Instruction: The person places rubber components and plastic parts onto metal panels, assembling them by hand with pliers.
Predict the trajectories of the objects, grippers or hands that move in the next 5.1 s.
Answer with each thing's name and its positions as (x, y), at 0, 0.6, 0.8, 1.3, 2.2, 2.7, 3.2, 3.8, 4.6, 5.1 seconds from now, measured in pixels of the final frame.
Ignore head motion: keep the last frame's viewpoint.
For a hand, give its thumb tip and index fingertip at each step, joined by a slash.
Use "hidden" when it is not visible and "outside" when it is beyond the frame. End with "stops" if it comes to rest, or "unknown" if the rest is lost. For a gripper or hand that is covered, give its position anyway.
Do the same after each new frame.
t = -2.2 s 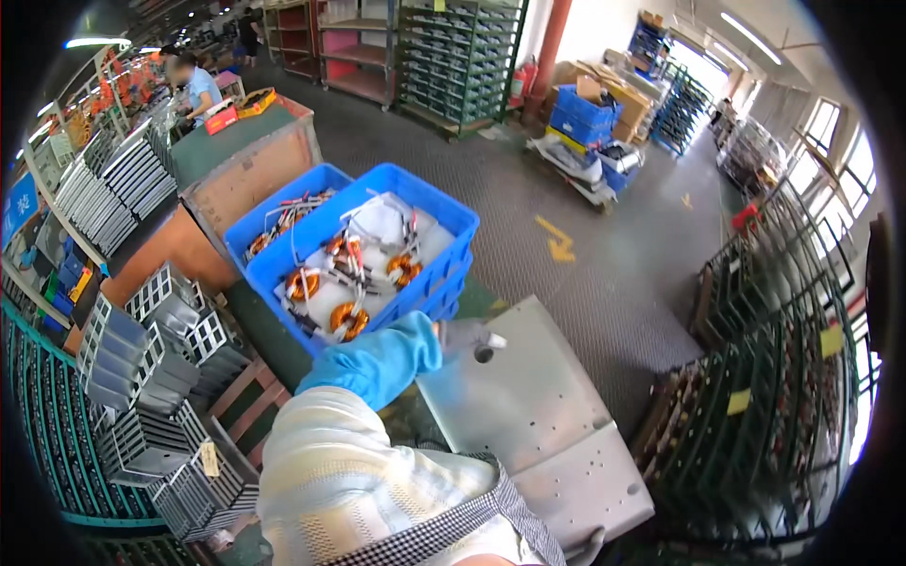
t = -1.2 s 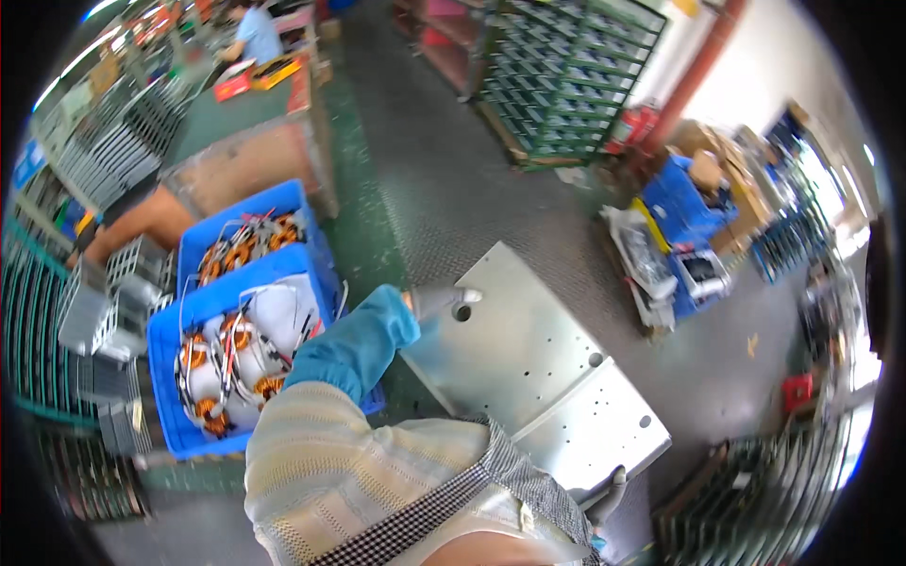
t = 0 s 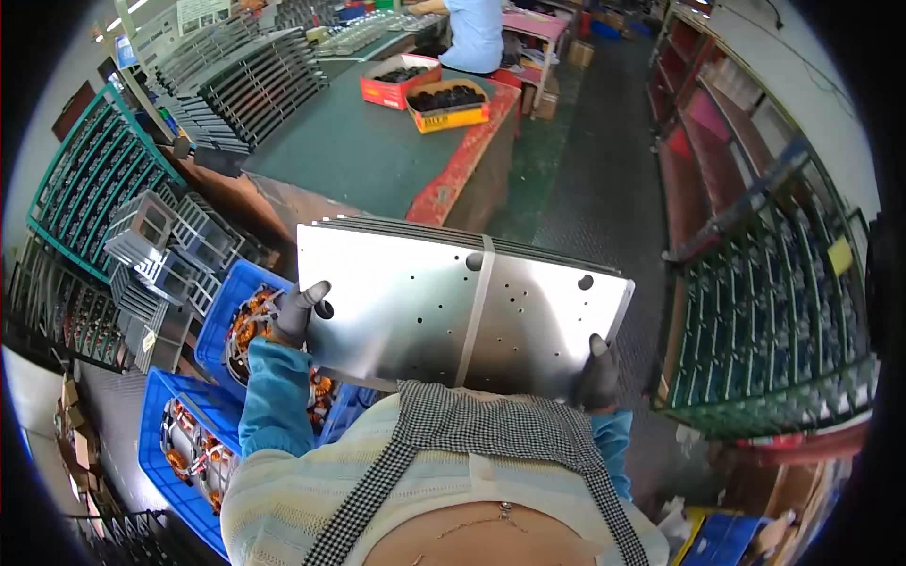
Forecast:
stack of metal panels: (464, 311) (409, 137) (391, 135) (375, 145) (375, 137) stops
black-handled scissors: hidden hidden (457, 81) (457, 81) (457, 81) (457, 81) (451, 95) (454, 97) (451, 64) (395, 107)
white packing strap: (477, 311) (410, 116) (387, 110) (372, 119) (376, 111) (379, 103) (380, 100) (378, 100) (370, 95) (363, 89)
left hand: (324, 288)/(331, 276) (307, 92)/(315, 106) (315, 87)/(316, 97) (315, 98)/(315, 109) (370, 109)/(375, 121) (367, 111)/(370, 122) (368, 111)/(372, 121) (367, 114)/(371, 124) (372, 113)/(374, 122) (367, 114)/(366, 123)
right hand: (596, 341)/(590, 318) (513, 113)/(496, 118) (477, 110)/(468, 121) (443, 114)/(441, 127) (462, 85)/(468, 85) (462, 80)/(465, 79) (471, 83)/(472, 84) (470, 91)/(472, 91) (458, 72)/(461, 72) (407, 114)/(405, 105)

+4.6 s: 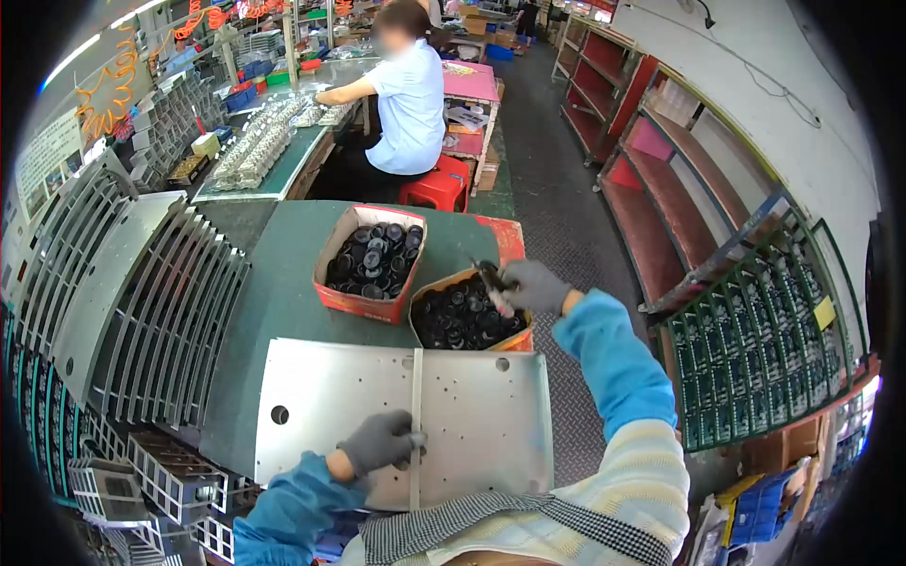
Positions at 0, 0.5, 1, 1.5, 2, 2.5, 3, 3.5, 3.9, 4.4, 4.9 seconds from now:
stack of metal panels: (408, 410) (408, 410) (408, 410) (408, 410) (408, 410) (406, 417) (404, 424) (411, 430) (403, 429) (307, 485) (307, 485)
black-handled scissors: (493, 287) (454, 419) (474, 426) (455, 415) (370, 319) (338, 328) stops
white packing strap: (416, 424) (421, 446) (419, 464) (415, 501) (373, 493) (373, 493) (373, 493) (357, 537) (475, 563) (452, 559) (452, 559)
left hand: (422, 439)/(418, 436) (422, 453)/(417, 452) (419, 442)/(419, 446) (417, 451)/(414, 444) (233, 422)/(238, 411) unknown
right hand: (505, 298)/(504, 291) (478, 425)/(464, 406) (474, 438)/(468, 410) (453, 412)/(442, 395) (367, 318)/(369, 310) (446, 402)/(440, 373) (394, 527)/(403, 504) (390, 531)/(393, 523) outside (554, 545)/(556, 541) (482, 514)/(465, 504)

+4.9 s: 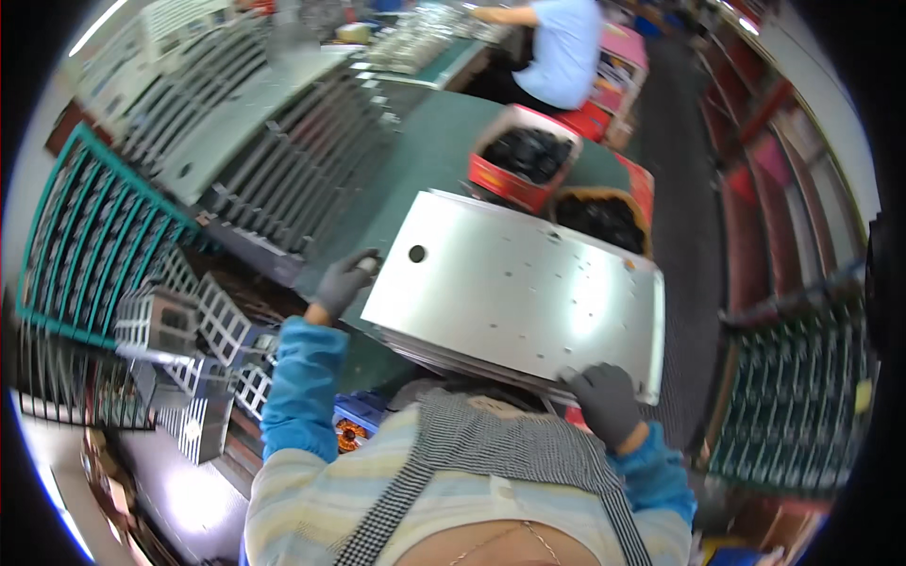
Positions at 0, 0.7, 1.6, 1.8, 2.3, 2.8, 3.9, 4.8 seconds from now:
perforated metal panel: (521, 294) (537, 278) (519, 289) (517, 288) (513, 296) (516, 289) (515, 298) (524, 280)
large black rubber grommet: hidden hidden hidden hidden hidden hidden (460, 240) (438, 255)
left hand: (380, 266)/(381, 252) (436, 225)/(435, 233) (232, 150)/(226, 143) (244, 143)/(238, 140) (229, 173)/(222, 167) (418, 270)/(406, 251) (428, 263)/(414, 245) (431, 255)/(413, 252)
right hand: (580, 392)/(571, 375) (661, 233)/(651, 221) (601, 244)/(598, 233) (599, 241)/(598, 231) (598, 246)/(597, 235) (591, 243)/(592, 238) (469, 233)/(468, 225) (444, 248)/(453, 243)

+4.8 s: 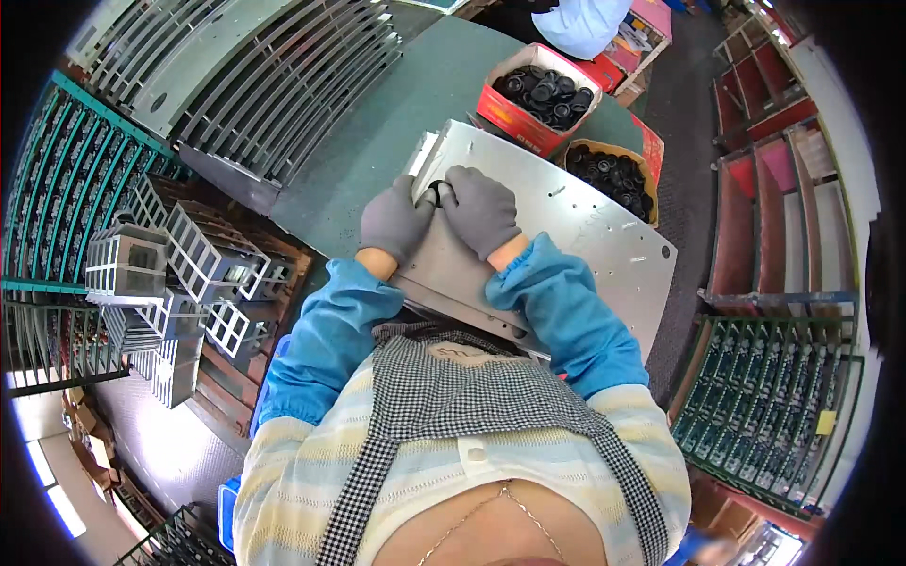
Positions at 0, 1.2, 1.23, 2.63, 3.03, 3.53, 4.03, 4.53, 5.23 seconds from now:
perforated metal panel: (531, 233) (511, 275) (500, 271) (522, 255) (517, 244) (530, 258) (532, 259) (534, 251) (536, 251)
large black rubber grommet: (437, 194) (423, 202) (414, 199) (413, 201) (420, 191) (413, 193) stops
small black rubber grommet: hidden hidden hidden hidden hidden (631, 252) (653, 252) stops
left hand: (430, 194)/(408, 187) (419, 197)/(406, 181) (418, 196)/(404, 180) (407, 200)/(387, 188) (412, 190)/(391, 175) (406, 193)/(388, 177) stops
right hand: (446, 187)/(456, 183) (440, 193)/(434, 180) (438, 195)/(433, 182) (622, 187)/(615, 173) (560, 252)/(556, 231) (639, 258)/(641, 243) (658, 249)/(662, 249) (651, 244)/(659, 244) (658, 246)/(656, 238)

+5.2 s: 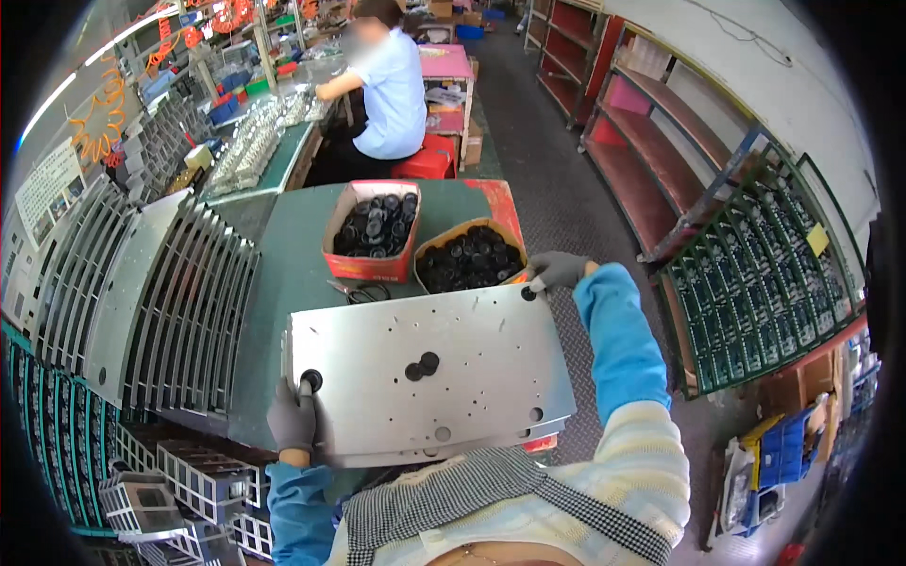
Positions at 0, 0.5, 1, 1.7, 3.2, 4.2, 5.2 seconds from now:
perforated metal panel: (428, 371) (424, 374) (428, 377) (429, 378) (426, 374) (429, 373) (402, 369)
small black rubber grommet: (529, 293) (526, 291) (524, 298) (524, 298) (528, 294) (531, 293) (510, 316)
small black rubber grommet: (430, 359) (432, 353) (451, 413) (449, 432) (445, 435) (436, 437) (459, 430)
small black rubber grommet: (428, 368) (428, 368) (428, 368) (428, 368) (489, 373) (535, 416) hidden
left hand: (305, 385)/(288, 380) (307, 378)/(290, 373) (309, 382)/(292, 376) (308, 381)/(292, 377) (305, 382)/(285, 375) (302, 379)/(283, 373) (315, 390)/(322, 378)
right hand: (532, 290)/(528, 283) (446, 354)/(436, 339) (450, 410)/(443, 395) (449, 433)/(459, 431) (486, 376)/(496, 372) (535, 421)/(541, 406) (436, 379)/(436, 368)

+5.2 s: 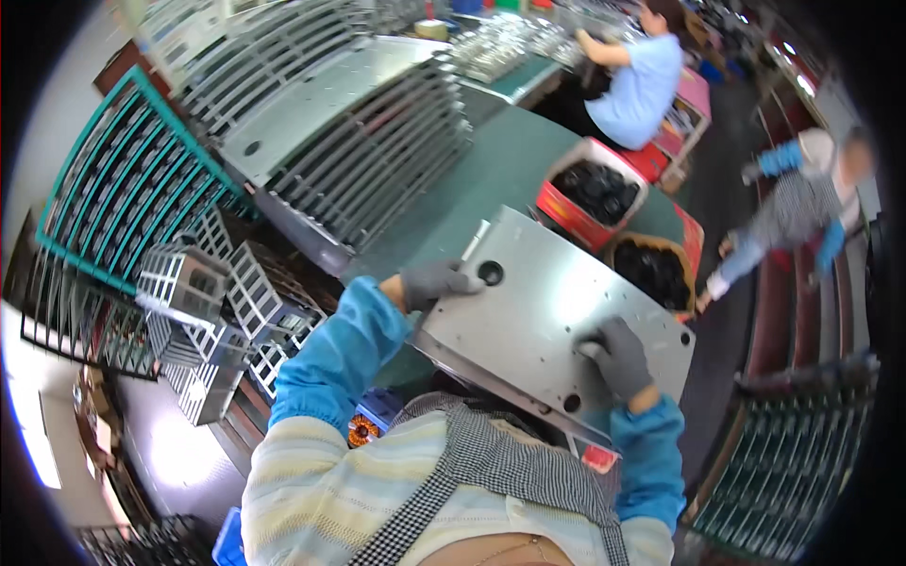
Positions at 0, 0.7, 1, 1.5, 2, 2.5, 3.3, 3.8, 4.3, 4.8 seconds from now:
perforated metal panel: (552, 318) (441, 126) (326, 88) stops
perforated metal panel: hidden (533, 323) (533, 323) (533, 323) (553, 338) (562, 345) (576, 343) (572, 340) (537, 341) (523, 326)
large black rubber grommet: (490, 273) (300, 160) (226, 141) (250, 138) stops
small black rubber grommet: (685, 338) (533, 8) (350, 21) hidden hidden hidden hidden hidden hidden hidden
small black rubber grommet: (572, 403) (524, 160) (361, 74) hidden hidden hidden hidden hidden hidden hidden
small black rubber grommet: hidden (618, 124) (419, 38) hidden hidden hidden hidden hidden hidden hidden
small black rubber grommet: (586, 344) (613, 326) (627, 317) (571, 342) (654, 339) (670, 336) (666, 341) (668, 341) hidden hidden
left hand: (484, 286)/(488, 280) (297, 189)/(324, 158) (233, 149)/(241, 141) (262, 158)/(238, 154) (441, 275)/(428, 273) (445, 273)/(429, 273) (438, 276)/(427, 279) (444, 276)/(434, 276) (476, 284)/(449, 277) (468, 277)/(454, 270)
right hand: (590, 348)/(596, 338) (694, 347)/(704, 346) (619, 317)/(629, 312) (572, 351)/(571, 341) (654, 340)/(657, 335) (674, 334)/(678, 340) (667, 342)/(674, 334) (673, 343)/(676, 333) (669, 292)/(663, 285) (655, 266)/(654, 256)

